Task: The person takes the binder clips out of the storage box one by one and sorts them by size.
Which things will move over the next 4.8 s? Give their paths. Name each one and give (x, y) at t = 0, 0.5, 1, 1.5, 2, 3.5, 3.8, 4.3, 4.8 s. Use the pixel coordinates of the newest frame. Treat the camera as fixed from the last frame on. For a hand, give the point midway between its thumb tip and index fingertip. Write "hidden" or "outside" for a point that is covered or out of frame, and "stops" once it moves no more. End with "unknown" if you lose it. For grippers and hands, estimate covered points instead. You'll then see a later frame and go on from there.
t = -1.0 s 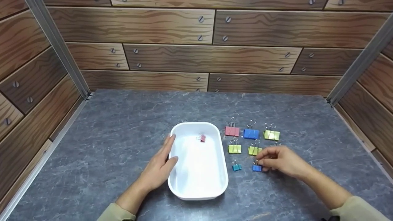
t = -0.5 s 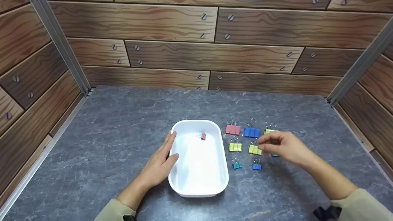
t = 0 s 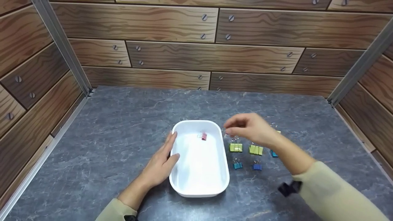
small pink binder clip: (204, 136) (204, 136) (204, 136) (204, 136) (204, 139) (218, 138) (242, 143) (271, 156) (279, 165)
right hand: (230, 133) (206, 132) (204, 135) (204, 136) (203, 139) (220, 135) (242, 141) (272, 153) (282, 161)

